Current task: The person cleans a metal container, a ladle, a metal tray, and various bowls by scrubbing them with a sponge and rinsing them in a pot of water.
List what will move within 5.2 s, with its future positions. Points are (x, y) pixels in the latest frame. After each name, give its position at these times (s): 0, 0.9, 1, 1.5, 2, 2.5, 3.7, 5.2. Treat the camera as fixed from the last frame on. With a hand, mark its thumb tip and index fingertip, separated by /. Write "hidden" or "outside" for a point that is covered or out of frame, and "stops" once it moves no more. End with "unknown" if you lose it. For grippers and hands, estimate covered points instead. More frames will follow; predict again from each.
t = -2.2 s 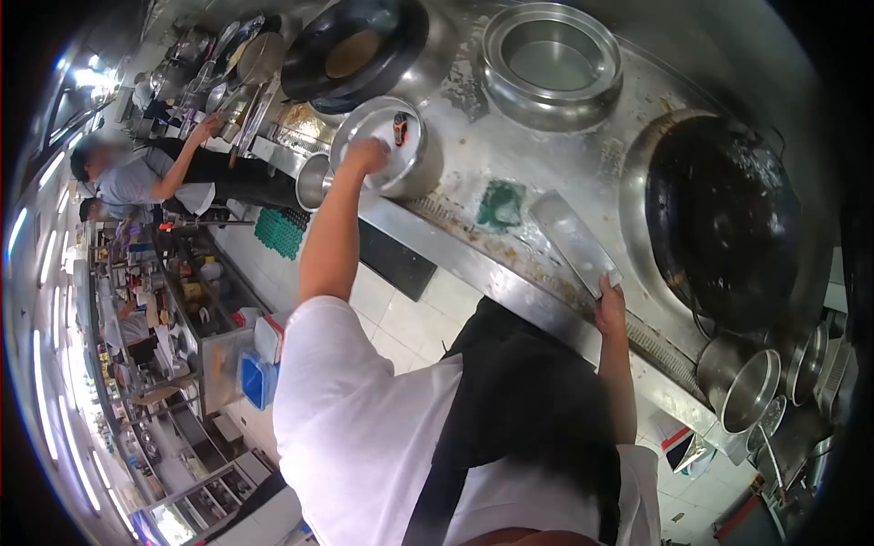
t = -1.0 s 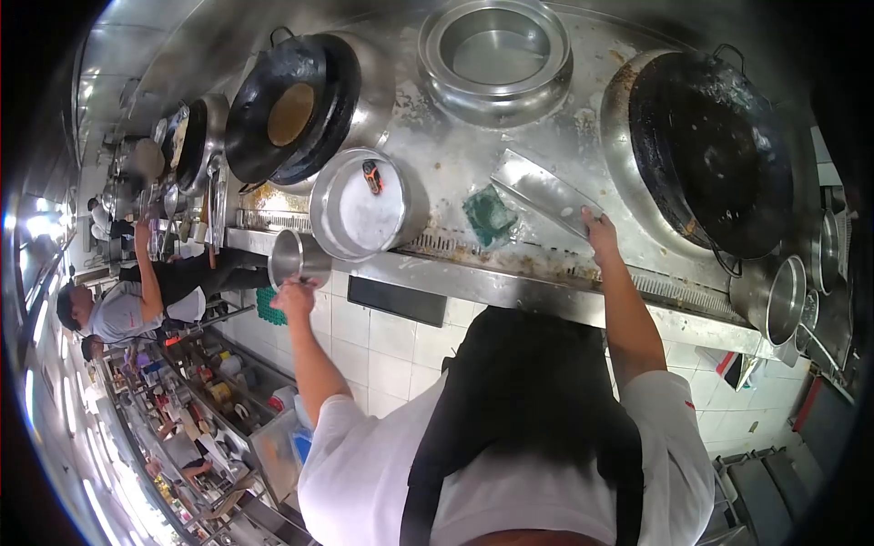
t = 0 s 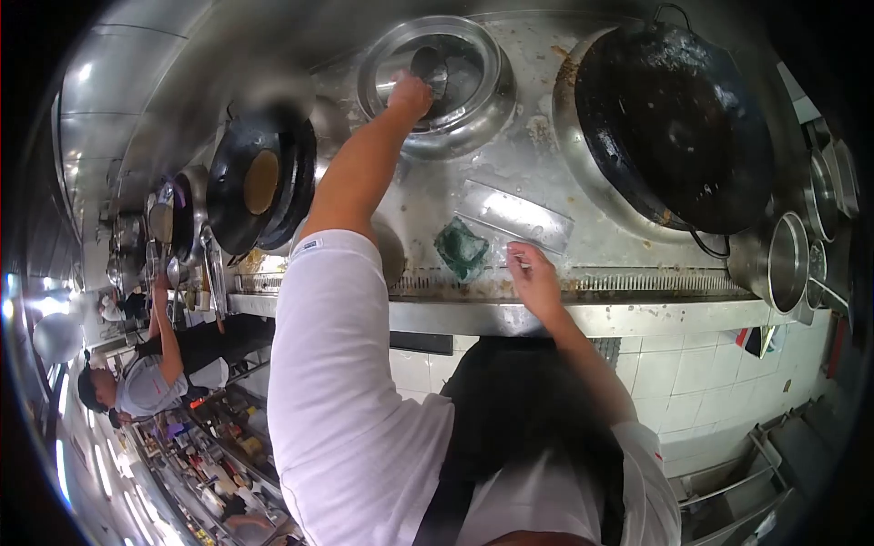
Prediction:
small steel cup: (414, 74) (416, 82) (415, 94) (429, 161) (377, 244) (321, 248) (438, 69) (327, 230)
left hand: (421, 101)/(417, 99) (416, 99)/(409, 87) (414, 110)/(405, 101) (421, 171)/(409, 170) (357, 260)/(350, 262) (298, 291)/(303, 280) (450, 93)/(449, 95) (294, 262)/(298, 257)
right hand: (513, 258)/(515, 246) (629, 301)/(625, 294) (634, 297)/(629, 290) (652, 290)/(644, 288) (651, 286)/(643, 282) (646, 283)/(637, 280) (631, 349)/(629, 343) (629, 277)/(624, 273)

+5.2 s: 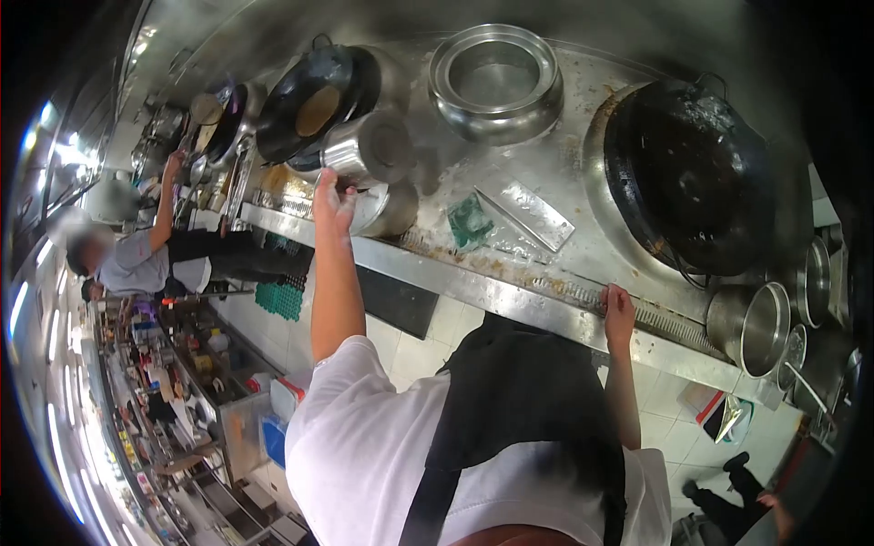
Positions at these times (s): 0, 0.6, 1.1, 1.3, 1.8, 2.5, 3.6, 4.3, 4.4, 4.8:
small steel cup: (369, 150) (478, 72) (490, 63) stops
long rectangular metal tray: (529, 218) (529, 218) (520, 206) (517, 205) (508, 170) (500, 184) (509, 207) (512, 197) stops
green scouring sponge: (468, 221) (468, 221) (470, 216) (465, 194) (360, 176) (545, 190) (548, 220) (411, 136) (360, 150) (356, 164)
left hand: (328, 168)/(333, 167) (474, 86)/(471, 77) (489, 239)/(479, 209) (465, 203)/(462, 181) (359, 177)/(352, 169) (546, 196)/(543, 176) (546, 239)/(548, 207) (420, 142)/(403, 125) (371, 151)/(356, 142) (364, 166)/(353, 160)
right hand: (611, 290)/(607, 287) (576, 250)/(573, 257) (555, 215)/(558, 221) (555, 216)/(555, 217) (529, 195)/(537, 206) (536, 230)/(538, 224) (553, 224)/(546, 216) (551, 235)/(545, 217) (544, 231)/(544, 210) (550, 208)/(540, 208)

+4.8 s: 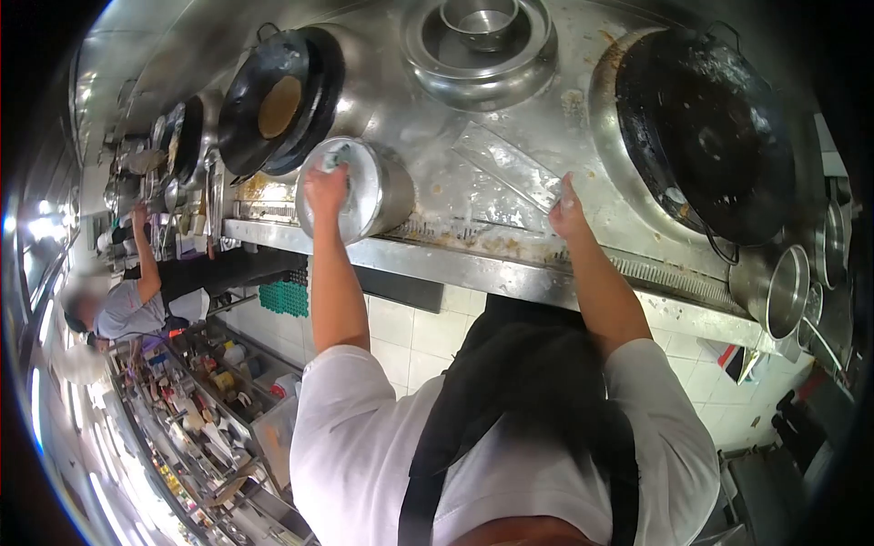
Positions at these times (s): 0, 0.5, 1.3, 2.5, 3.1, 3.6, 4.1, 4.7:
long rectangular metal tray: (511, 168) (520, 165) (520, 167) (528, 159) (517, 171) (507, 168) (564, 190) (667, 190)
green scouring sponge: (335, 161) (513, 146) (454, 148) (365, 140) (491, 157) (541, 180) (459, 141) (475, 202)
left hand: (344, 164)/(331, 160) (520, 162)/(518, 133) (435, 124)/(451, 127) (380, 142)/(363, 138) (509, 177)/(504, 170) (532, 175)/(517, 156) (450, 127)/(449, 126) (527, 151)/(533, 132)
right hand: (561, 175)/(548, 174) (558, 183)/(554, 175) (589, 177)/(576, 174) (567, 175)/(571, 168) (556, 165)/(563, 163) (550, 196)/(549, 189) (602, 197)/(619, 191) (702, 242)/(713, 230)

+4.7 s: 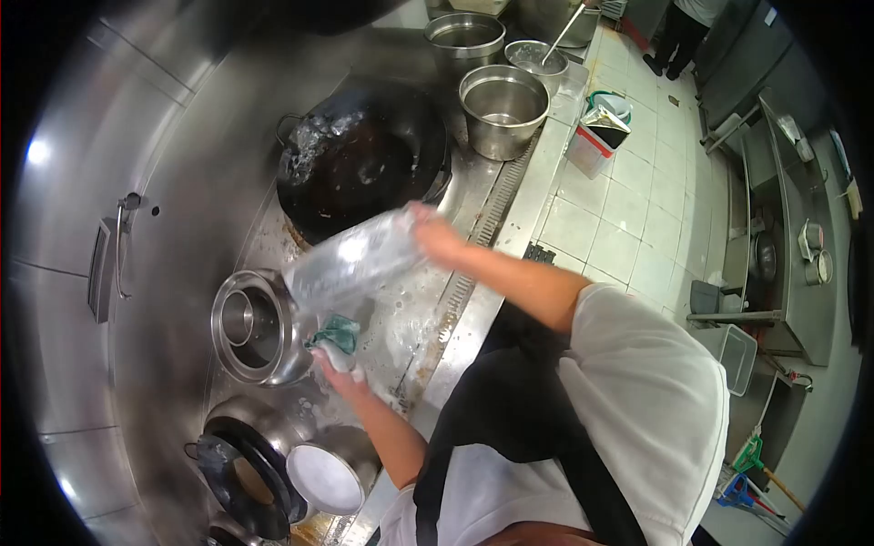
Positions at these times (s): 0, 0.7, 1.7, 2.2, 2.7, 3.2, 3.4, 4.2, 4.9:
long rectangular metal tray: (355, 259) (568, 51) (538, 56) stops
green scouring sponge: (336, 334) (336, 334) (336, 334) (367, 385) (286, 463) (317, 470) (299, 447) (351, 365) (351, 337)
deep steel pot with oily residue: (503, 109) (503, 109) (507, 109) (519, 117) (363, 307) (324, 352) stops
left hand: (320, 351)/(317, 336) (382, 374)/(351, 391) (415, 258)/(401, 252) (396, 372)/(361, 380) (301, 459)/(278, 460) (325, 468)/(314, 473) (306, 451)/(298, 443) (362, 370)/(340, 356) (374, 343)/(354, 347)
right hand: (404, 227)/(406, 207) (589, 39)/(598, 42) (545, 111)/(538, 108) (588, 108)/(583, 94) (395, 272)/(394, 238) (335, 319)/(335, 310) (323, 311)/(329, 300) (315, 300)/(305, 289) (318, 309)/(311, 298)

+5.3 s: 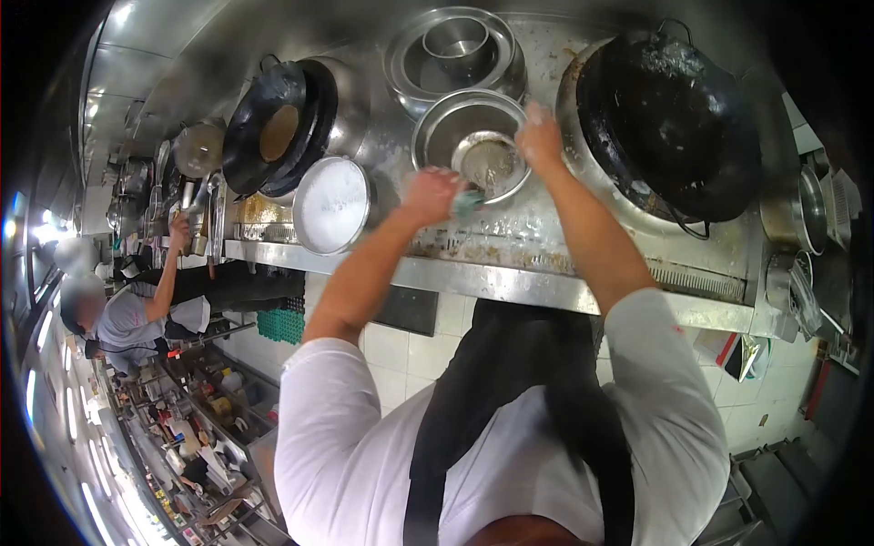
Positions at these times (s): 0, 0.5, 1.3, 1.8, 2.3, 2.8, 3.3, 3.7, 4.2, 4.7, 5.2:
green scouring sponge: (466, 201) (495, 200) (338, 211) (407, 168) (469, 199) (476, 213) (465, 222) (510, 197) (528, 168) (465, 165) (480, 145)
deep steel pot with oily residue: (472, 146) (479, 147) (455, 166) (449, 168) (464, 164) (458, 171) (460, 173) (487, 164) (492, 151) (499, 151) (503, 153)
left hand: (460, 207)/(462, 184) (489, 203)/(483, 190) (348, 220)/(334, 199) (448, 155)/(448, 168) (490, 204)/(469, 189) (494, 233)/(489, 202) (475, 230)/(479, 209) (541, 208)/(530, 189) (527, 202)/(520, 183) (512, 192)/(500, 167) (481, 152)/(487, 144)
right hand: (525, 124)/(530, 109) (530, 130)/(537, 114) (470, 121)/(454, 106) (447, 122)/(442, 110) (474, 116)/(457, 99) (449, 129)/(434, 116) (447, 120)/(432, 111) (496, 133)/(473, 113) (499, 112)/(471, 100) stops

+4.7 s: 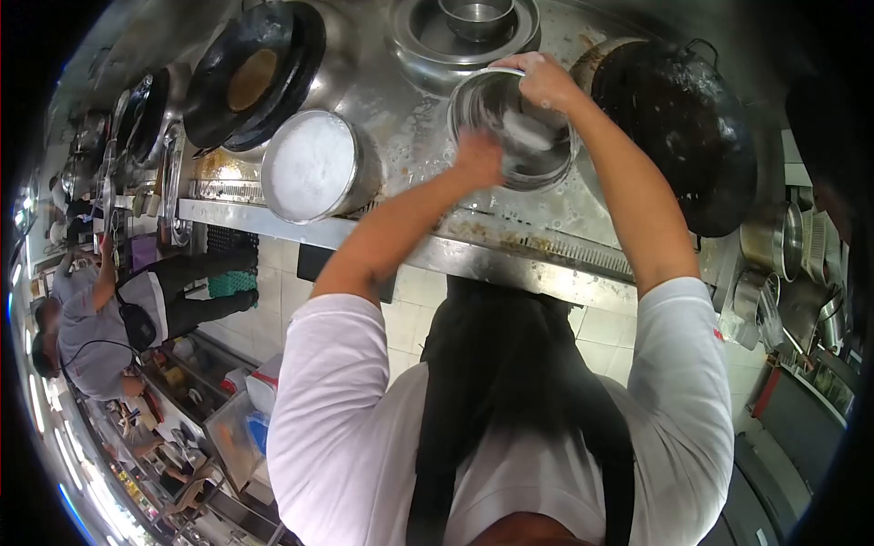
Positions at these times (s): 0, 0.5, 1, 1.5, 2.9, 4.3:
green scouring sponge: (478, 139) (498, 120) (501, 184) (533, 183) (530, 172) (506, 104)
left hand: (514, 172)/(503, 144) (487, 126)/(494, 117) (508, 197)/(519, 169) (544, 197)/(539, 171) (523, 190)/(538, 157) (512, 133)/(514, 124)
right hand: (524, 84)/(494, 68) (526, 83)/(492, 72) (533, 80)/(503, 64) (547, 102)/(530, 70) (558, 98)/(537, 63) (545, 104)/(513, 78)

